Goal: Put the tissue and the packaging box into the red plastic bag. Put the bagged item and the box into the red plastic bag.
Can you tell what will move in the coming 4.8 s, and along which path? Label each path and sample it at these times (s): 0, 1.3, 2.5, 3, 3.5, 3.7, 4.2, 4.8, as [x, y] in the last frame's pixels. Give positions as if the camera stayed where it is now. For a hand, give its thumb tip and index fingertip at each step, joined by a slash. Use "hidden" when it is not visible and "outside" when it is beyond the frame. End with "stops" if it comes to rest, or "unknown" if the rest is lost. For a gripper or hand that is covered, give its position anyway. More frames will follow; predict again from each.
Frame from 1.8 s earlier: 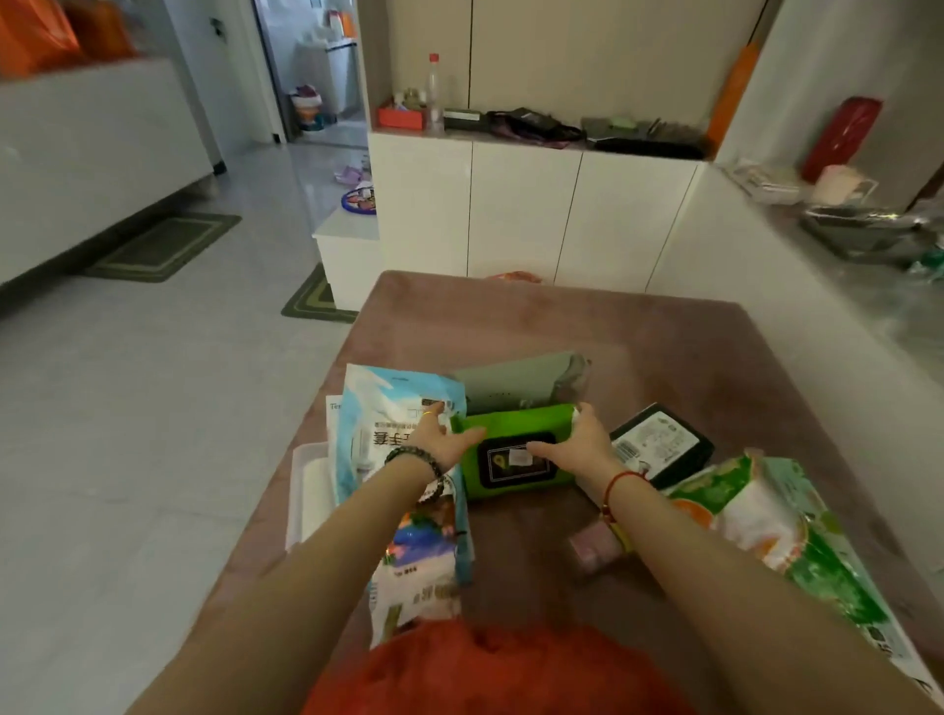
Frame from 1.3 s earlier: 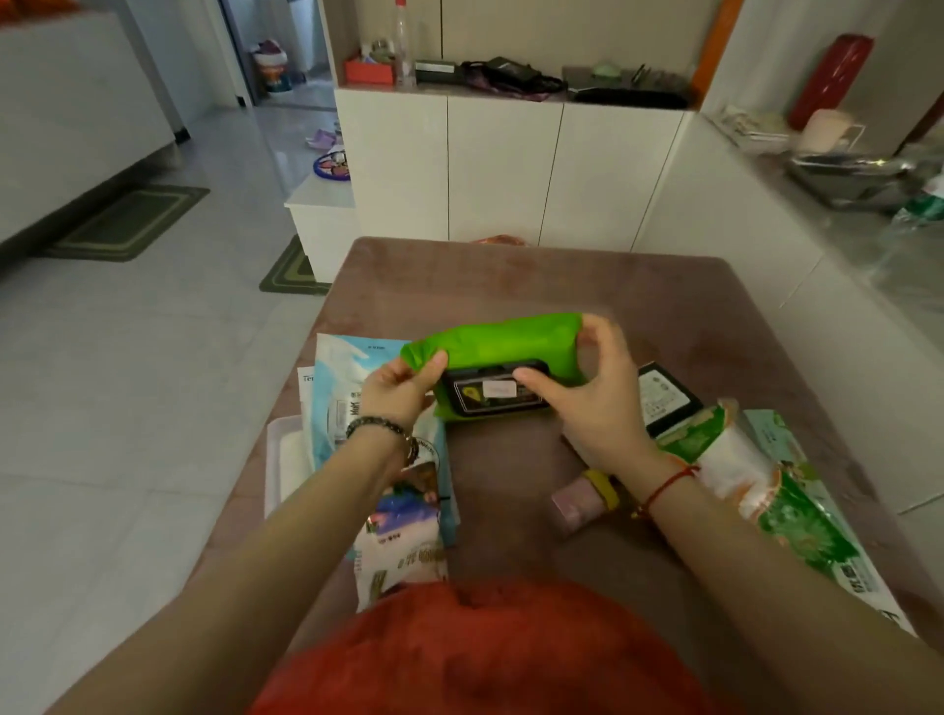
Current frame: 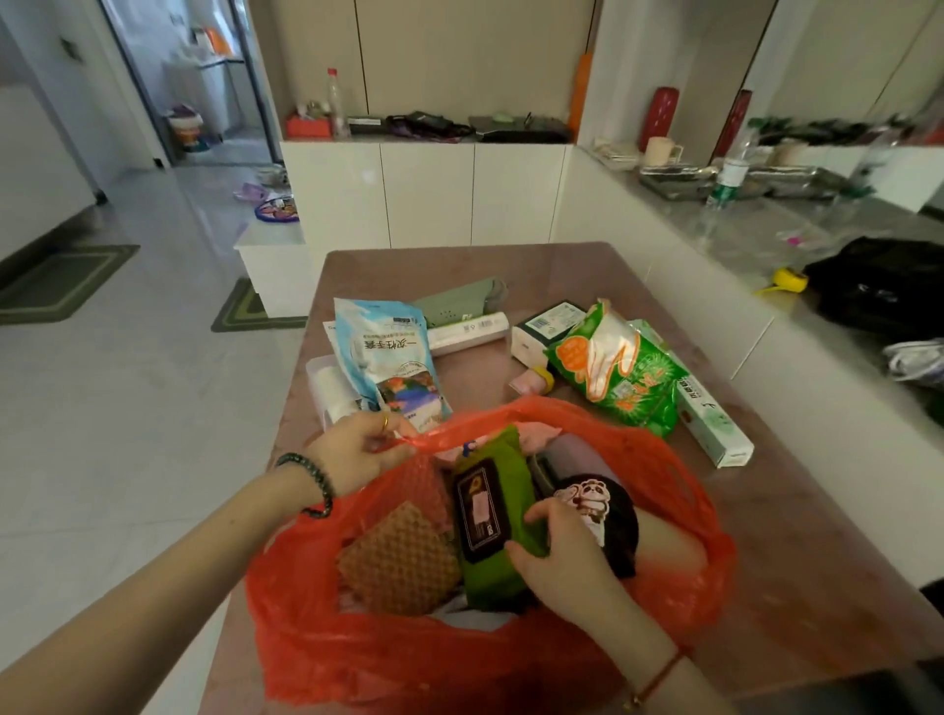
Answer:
dark green tissue pack: [549, 332] [562, 314] [553, 536] [562, 414] [577, 435] stops
green disposable glove packet: [617, 369] [617, 369] [617, 369] [617, 369] [617, 369] [617, 369] [597, 367] [713, 156]
red plastic bag: [487, 575] [529, 444] [477, 571] [497, 525] [506, 528] [559, 483] stops
left hand: [414, 450]/[422, 447] [540, 297]/[528, 315] [541, 507]/[541, 466] [564, 387]/[527, 371] [566, 438]/[521, 398] [565, 381]/[549, 382] [555, 325]/[555, 314] [546, 284]/[550, 277]
right hand: [503, 536]/[516, 512] [573, 281]/[565, 303] [638, 478]/[660, 430] [681, 361]/[687, 367] [697, 468]/[692, 469] [755, 345]/[700, 376] [611, 369]/[622, 343] [735, 165]/[743, 149]

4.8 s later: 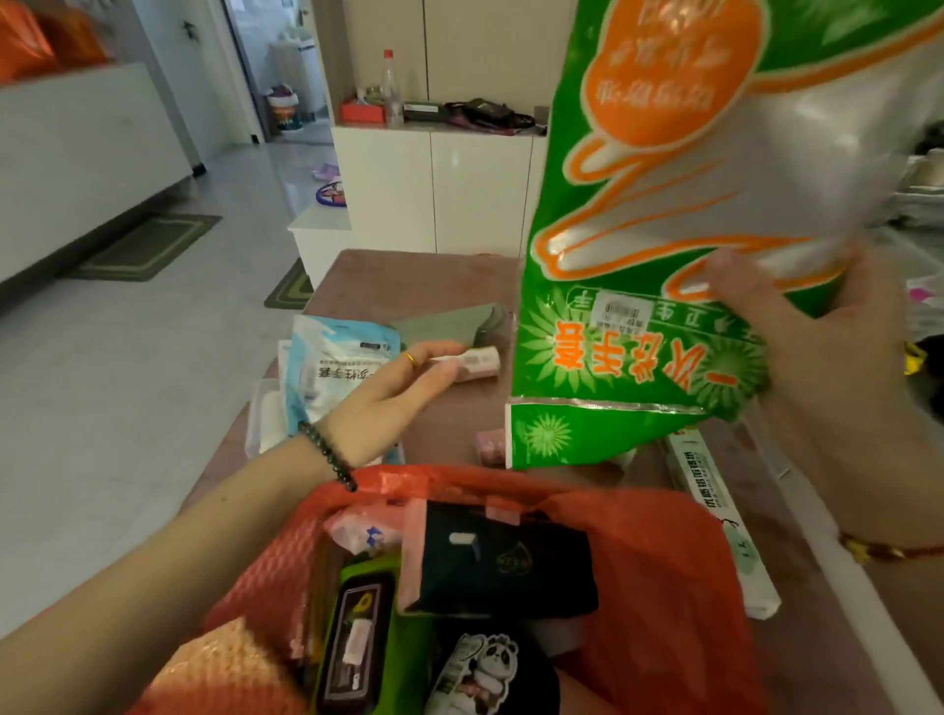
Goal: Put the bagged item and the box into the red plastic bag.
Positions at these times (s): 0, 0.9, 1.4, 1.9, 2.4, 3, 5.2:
green disposable glove packet: [693, 221] outside outside stops
bunch of blue and white packets: [339, 372] [339, 372] [339, 372] [340, 383] [345, 365] [237, 155] [139, 593]
red plastic bag: [487, 612] outside [340, 618] stops
left hand: [464, 362]/[476, 350] [47, 545]/outside [155, 413]/[178, 415] [310, 385]/[296, 384] [332, 389]/[313, 388] [168, 225]/[166, 194] [187, 408]/[209, 420]
right hand: [730, 243]/[762, 210] outside/[230, 668] [292, 381]/[301, 360] [340, 427]/[352, 411] [331, 420]/[348, 387] [224, 235]/[273, 183] [300, 425]/[298, 406]

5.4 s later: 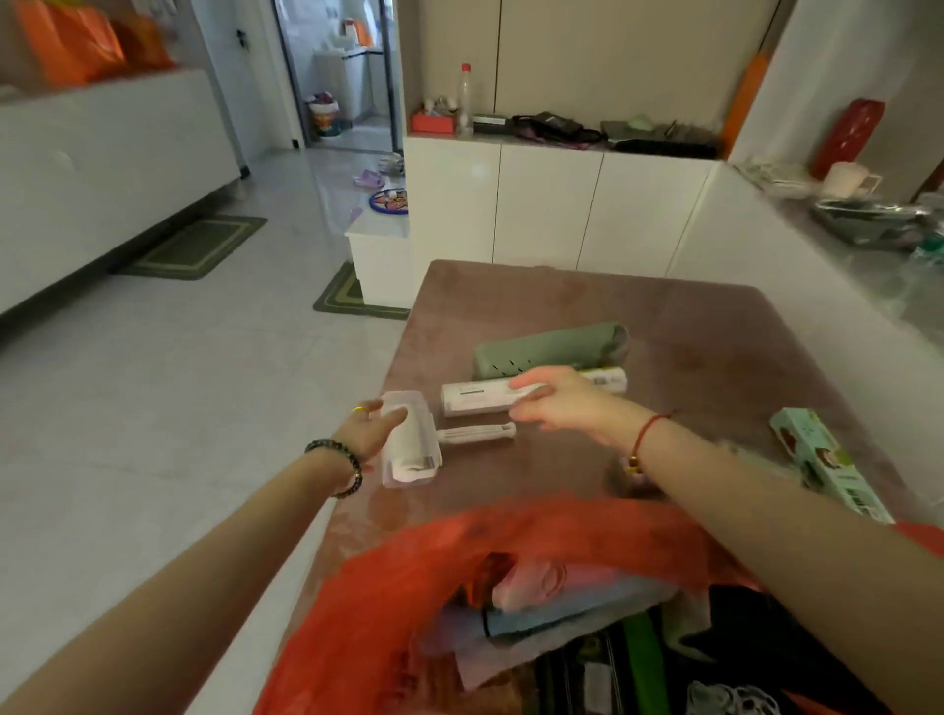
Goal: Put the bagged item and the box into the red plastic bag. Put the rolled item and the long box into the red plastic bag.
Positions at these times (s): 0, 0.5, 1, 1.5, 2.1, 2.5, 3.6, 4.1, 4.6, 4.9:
lint roller with clear cover: [410, 438] [424, 453] [516, 397] [532, 593] [463, 483] stops
red plastic bag: [590, 619] [590, 619] outside outside [616, 660] [613, 563] [573, 570] [515, 454] stops
left hand: [406, 408]/[388, 402] [441, 442]/[429, 466] [523, 580]/[470, 459] [429, 502]/[427, 535] [394, 340]/[420, 349] [429, 205]/[457, 211] unknown
right hand: [508, 414]/[506, 388] [472, 458]/[455, 449] [568, 453]/[552, 424] [595, 677]/[572, 624] [855, 568]/[862, 566] [867, 369]/[842, 370] [852, 545]/[851, 494] [672, 266]/[674, 253] [599, 399]/[595, 372] [602, 413]/[600, 385]

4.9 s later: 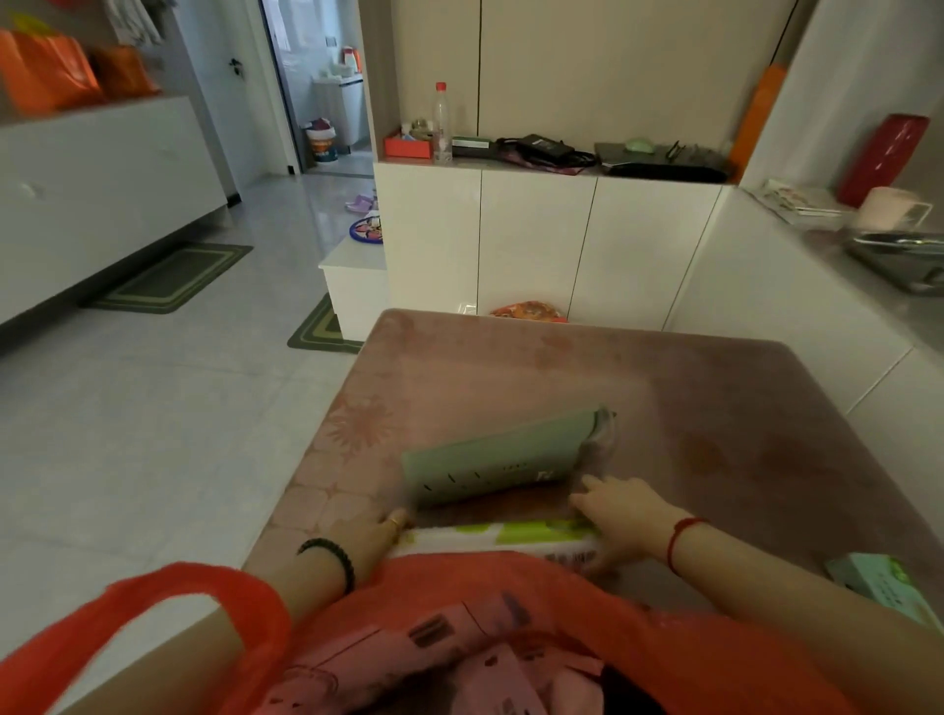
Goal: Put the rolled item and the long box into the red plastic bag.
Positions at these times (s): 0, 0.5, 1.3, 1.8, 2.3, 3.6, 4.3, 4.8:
white and green cling film roll: [490, 541] [447, 500] [188, 172] [543, 499] outside [405, 649] stops
gray-green perforated holder: [504, 458] [516, 457] hidden outside [518, 714] stops
red plastic bag: [443, 649] [443, 649] [443, 649] [443, 649] [443, 649] outside outside outside
left hand: [394, 541]/[405, 517] [307, 511]/[341, 444] unknown
right hand: [577, 561]/[577, 508] [549, 474]/[530, 416] unknown

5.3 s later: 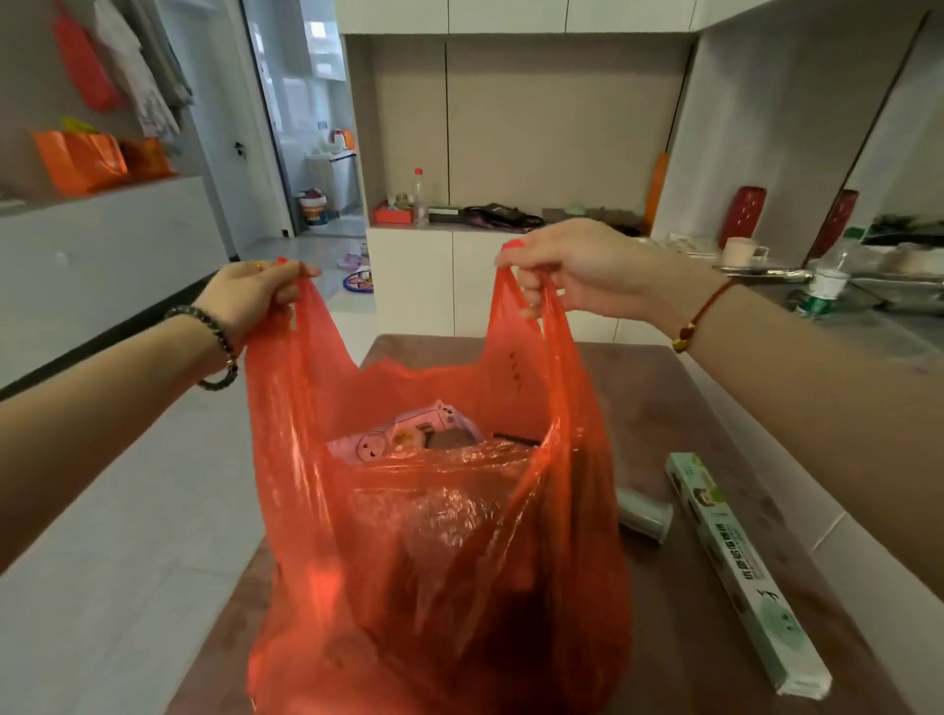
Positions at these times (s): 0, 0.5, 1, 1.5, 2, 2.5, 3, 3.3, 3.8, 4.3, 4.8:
clear glass dispenser bottle: [642, 515] [639, 500] [641, 492] [423, 334] [478, 478] [515, 511] stops
long mint-green box: [743, 568] [743, 568] [743, 568] hidden hidden hidden [745, 561] [743, 539] [734, 271] [389, 228] [436, 454]
red plastic bag: [443, 531] [457, 525] [449, 523] [447, 545] [444, 550] [444, 550] [444, 550] [444, 550] [444, 550] [444, 550] [406, 566]
left hand: [298, 263]/[319, 274] [298, 351]/[312, 359] [269, 375]/[287, 372] [281, 384]/[279, 356] [282, 392]/[259, 335] [503, 494]/[526, 466] [737, 594]/[720, 578] [794, 609]/[737, 609] [787, 421]/[767, 380] [429, 433]/[391, 356] [256, 366]/[284, 329]
right hand: [495, 261]/[498, 274] [622, 522]/[633, 459] [615, 513]/[620, 476] [418, 373]/[430, 323] [442, 504]/[492, 500] [514, 519]/[519, 479] [749, 621]/[789, 575] [751, 609]/[767, 591] [706, 478]/[761, 399] [399, 401]/[429, 342] [439, 469]/[449, 479]

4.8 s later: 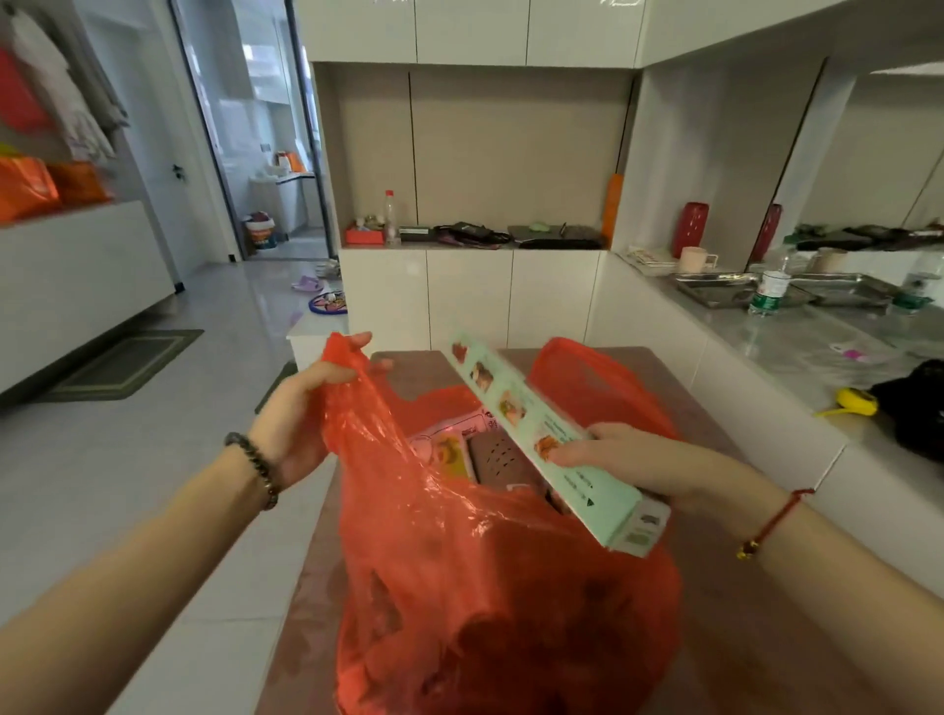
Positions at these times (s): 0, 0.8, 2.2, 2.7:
long mint-green box: [549, 439] [427, 529] hidden hidden
red plastic bag: [504, 553] [510, 570] [532, 502] [554, 463]
left hand: [364, 375]/[382, 339] [414, 420]/[414, 375] [395, 271]/[425, 276] [421, 264]/[451, 269]
right hand: [541, 455]/[544, 465] [546, 420]/[572, 329] [650, 239]/[645, 251] [694, 230]/[690, 238]

